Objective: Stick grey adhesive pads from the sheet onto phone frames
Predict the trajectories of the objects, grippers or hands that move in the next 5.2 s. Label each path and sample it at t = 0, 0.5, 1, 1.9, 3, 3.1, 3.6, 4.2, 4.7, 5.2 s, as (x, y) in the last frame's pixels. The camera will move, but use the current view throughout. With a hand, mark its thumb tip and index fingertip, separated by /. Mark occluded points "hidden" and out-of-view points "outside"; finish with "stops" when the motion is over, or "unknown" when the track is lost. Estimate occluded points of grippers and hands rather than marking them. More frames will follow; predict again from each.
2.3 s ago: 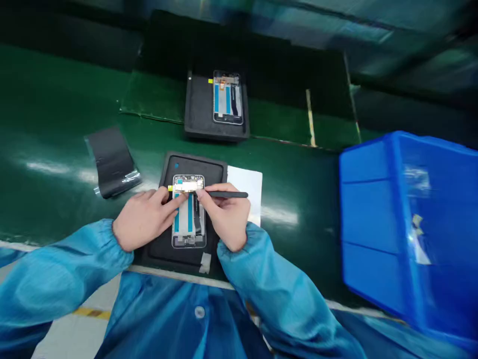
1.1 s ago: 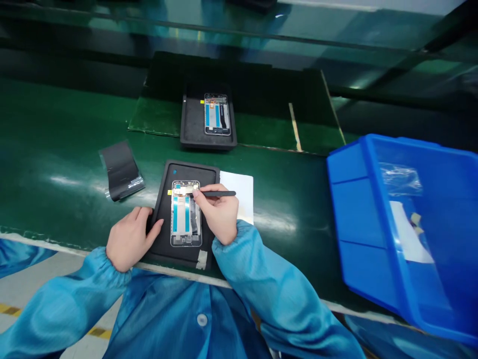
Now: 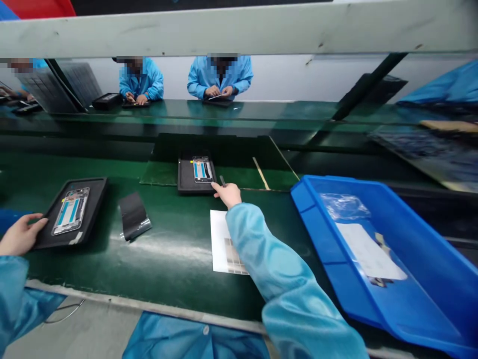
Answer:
black tray with phone frame: (197, 173) (190, 184) (176, 247) (180, 240) stops
black tweezers: (223, 182) (222, 210) (273, 261) (257, 241) (256, 241) (256, 241) (263, 240) (231, 233) (210, 231) (207, 228)
small grey adhesive pad: hidden hidden hidden hidden hidden hidden (238, 241) (202, 241) (185, 238) (183, 236)
left hand: (58, 210)/(44, 220) (137, 208)/(146, 206) (162, 249)/(152, 229) (230, 260)/(230, 234) (231, 260)/(229, 234) (231, 260)/(229, 234) (231, 260)/(230, 234) (199, 236)/(198, 239) (183, 233)/(182, 236) (182, 232)/(181, 234)
right hand: (213, 182)/(216, 189) (213, 210)/(210, 210) (260, 243)/(252, 264) (242, 241)/(243, 239) (242, 241)/(243, 239) (241, 241)/(242, 239) (246, 239)/(249, 237) (213, 234)/(218, 231) (193, 234)/(199, 230) (191, 231)/(198, 229)

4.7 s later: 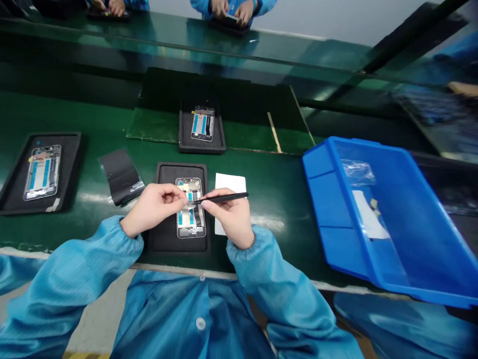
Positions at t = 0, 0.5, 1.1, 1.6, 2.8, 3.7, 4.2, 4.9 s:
black tray with phone frame: (179, 207) (179, 207) (179, 207) (179, 207) (179, 207) (169, 218) (144, 112) (149, 116)
black tweezers: (222, 198) (217, 195) (219, 185) (223, 186) (231, 185) (256, 175) (251, 177) (259, 173)
small grey adhesive pad: (190, 205) (187, 203) (191, 191) (195, 191) (204, 187) (228, 172) (225, 175) (233, 169)
left hand: (188, 201)/(185, 203) (185, 199)/(183, 201) (183, 216)/(184, 201) (184, 213)/(186, 194) (185, 198)/(185, 198) (141, 213)/(134, 209) (126, 102)/(118, 110) (189, 154)/(192, 153)
right hand: (201, 202)/(207, 197) (197, 199)/(205, 196) (201, 187)/(209, 186) (205, 187)/(215, 187) (216, 184)/(223, 183) (244, 170)/(250, 173) (238, 171)/(244, 175) (249, 168)/(255, 170)

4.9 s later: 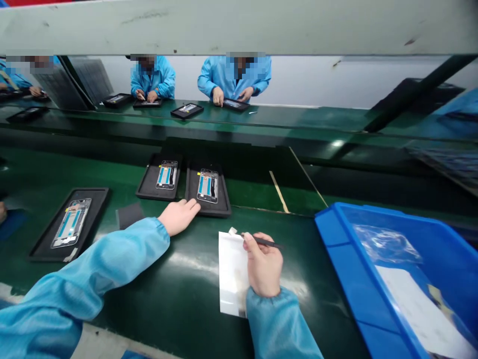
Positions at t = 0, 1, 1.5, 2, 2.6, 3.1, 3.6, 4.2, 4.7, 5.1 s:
black tray with phone frame: (208, 189) (183, 280) stops
black tweezers: (258, 240) (232, 246) (218, 251) (211, 254) (208, 254) (202, 250) stops
small grey adhesive pad: (232, 231) (206, 248) (193, 259) (187, 261) (184, 263) stops
left hand: (191, 212)/(195, 211) (172, 261)/(173, 251) (179, 246)/(178, 240) (175, 278)/(180, 262) (173, 278)/(175, 269) (173, 278)/(173, 273) stops
right hand: (246, 234)/(254, 235) (216, 245)/(226, 244) (200, 253)/(211, 252) (194, 256)/(202, 253) (190, 256)/(200, 254) (185, 254)/(196, 251) stops

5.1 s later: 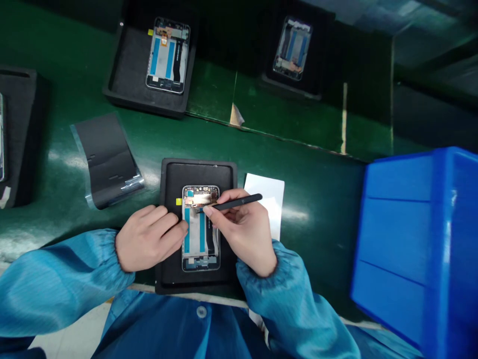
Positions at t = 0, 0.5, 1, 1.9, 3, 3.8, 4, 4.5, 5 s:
black tweezers: (232, 202) (233, 203) (233, 203) (235, 205) (244, 204) (244, 202) (243, 202) (248, 204) (249, 206)
left hand: (183, 231)/(183, 225) (184, 230)/(184, 225) (183, 230)/(186, 223) (185, 233)/(190, 210) (183, 230)/(194, 216) (182, 233)/(189, 218) (179, 238)/(182, 227) (182, 238)/(185, 213) (181, 238)/(181, 214)
right hand: (205, 207)/(219, 203) (206, 207)/(218, 203) (205, 207)/(218, 203) (208, 208)/(220, 203) (214, 208)/(230, 201) (214, 208)/(229, 199) (214, 208)/(229, 199) (222, 211)/(233, 198) (223, 216)/(231, 198)

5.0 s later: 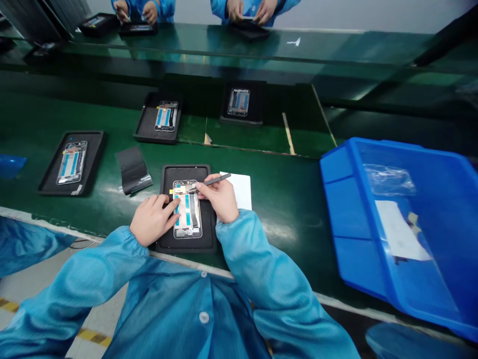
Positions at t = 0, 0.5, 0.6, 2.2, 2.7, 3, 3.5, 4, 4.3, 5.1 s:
black tray with phone frame: (186, 209) (186, 209) (186, 209) (69, 158) stops
stack of black trays with phone frames: (243, 103) (243, 103) (243, 103) (243, 103) (247, 100) (246, 104) (228, 139) (188, 201) (166, 204) (187, 199)
black tweezers: (213, 182) (213, 182) (221, 181) (274, 111) (278, 108) (278, 118) (284, 133) (234, 147) (252, 152) (231, 198)
left hand: (177, 214)/(178, 200) (173, 218)/(175, 207) (165, 221)/(161, 208) (173, 195)/(181, 195) (230, 105)/(223, 105) (228, 110)/(221, 111) (193, 122)/(201, 135) unknown
right hand: (195, 184)/(206, 182) (196, 183)/(206, 182) (202, 180)/(212, 181) (265, 112)/(265, 113) (266, 108)/(267, 112) (262, 107)/(261, 117) (263, 145)/(261, 137) (223, 156)/(218, 154) (235, 152)/(234, 158) (211, 201)/(213, 191)

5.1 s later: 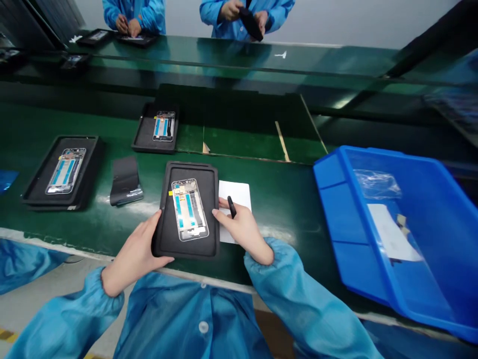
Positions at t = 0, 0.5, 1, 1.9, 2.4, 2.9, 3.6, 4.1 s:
stack of black trays with phone frames: (187, 209) (189, 206) (185, 200) (191, 194) stops
black tweezers: (232, 207) (231, 199) (251, 203) (268, 215) (266, 217) (266, 216) (281, 211) (243, 204)
small grey adhesive pad: hidden hidden hidden hidden hidden (242, 215) (246, 212) (205, 212)
left hand: (167, 253)/(163, 207) (169, 245)/(162, 204) (169, 236)/(166, 198) (233, 229)/(236, 209) (233, 228)/(236, 210) (233, 227)/(236, 209) (234, 225)/(239, 207) (204, 207)/(200, 211)
right hand: (213, 211)/(213, 200) (214, 201)/(215, 190) (241, 193)/(229, 194) (252, 214)/(253, 210) (251, 215)/(251, 211) (250, 215)/(251, 212) (263, 210)/(268, 207) (220, 207)/(225, 204)

